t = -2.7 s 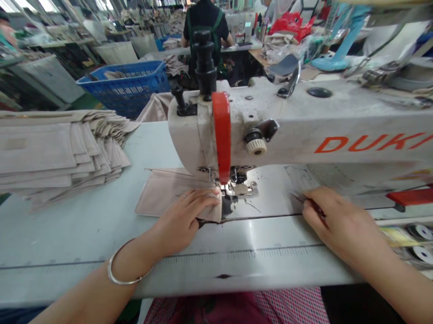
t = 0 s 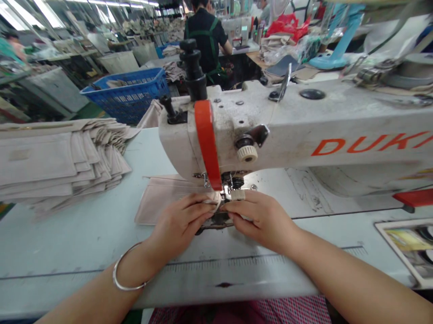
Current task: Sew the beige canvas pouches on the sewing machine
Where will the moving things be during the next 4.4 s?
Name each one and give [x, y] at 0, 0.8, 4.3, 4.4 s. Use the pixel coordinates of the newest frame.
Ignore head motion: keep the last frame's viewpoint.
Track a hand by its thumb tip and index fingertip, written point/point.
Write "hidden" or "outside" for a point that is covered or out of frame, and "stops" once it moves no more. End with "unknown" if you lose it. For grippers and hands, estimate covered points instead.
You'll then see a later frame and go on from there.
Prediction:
left hand: [209, 213]/[219, 207] [216, 226]/[226, 215] [209, 188]/[212, 186] [214, 204]/[213, 191]
right hand: [232, 212]/[221, 212] [228, 239]/[223, 235] [262, 191]/[264, 185] [258, 200]/[255, 193]

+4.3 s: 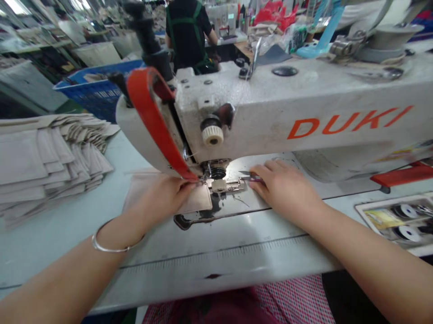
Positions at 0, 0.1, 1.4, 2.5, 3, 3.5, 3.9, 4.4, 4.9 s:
beige canvas pouch: [168, 192] [167, 193] [161, 190] [160, 174] [160, 174] [159, 229] [172, 244] [176, 234] [187, 229]
pink thread snips: [254, 177] [255, 177] [264, 174] stops
left hand: [196, 183]/[199, 181] [202, 199]/[201, 185] [201, 212]/[209, 208] unknown
right hand: [249, 182]/[252, 176] [246, 191]/[242, 184] [216, 216]/[206, 212] [215, 213]/[208, 205] [215, 212]/[208, 204] [210, 224]/[196, 208] [212, 225]/[198, 207] [214, 223]/[201, 206] [215, 227]/[207, 219]

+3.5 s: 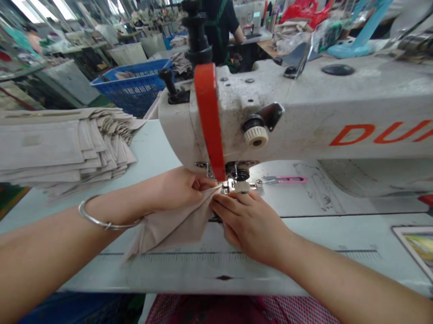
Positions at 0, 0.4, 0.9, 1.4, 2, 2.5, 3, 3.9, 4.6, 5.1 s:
beige canvas pouch: [176, 222] [186, 239] [191, 229] [201, 226] [200, 231] [196, 223] [196, 225] [195, 224] [195, 196] [191, 178]
left hand: [204, 189]/[218, 191] [209, 199]/[214, 204] [205, 195]/[209, 198] unknown
right hand: [224, 224]/[211, 207] [226, 226]/[213, 206] [228, 225]/[216, 205] [228, 229]/[221, 219] [233, 301]/[233, 303] [229, 289]/[226, 289] [237, 293]/[224, 281] [238, 291]/[221, 277] [231, 248]/[218, 235] [230, 217]/[221, 207]

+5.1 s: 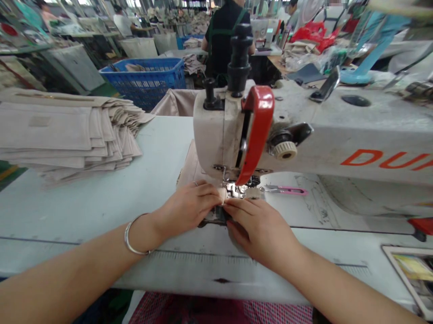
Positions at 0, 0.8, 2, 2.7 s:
beige canvas pouch: [198, 178] [198, 175] [186, 213] [186, 213]
left hand: [216, 205]/[225, 204] [218, 202]/[226, 202] [223, 241]/[227, 211] [223, 243]/[232, 230]
right hand: [232, 221]/[224, 210] [234, 215]/[225, 204] [240, 214]/[228, 210] [239, 221]/[224, 213]

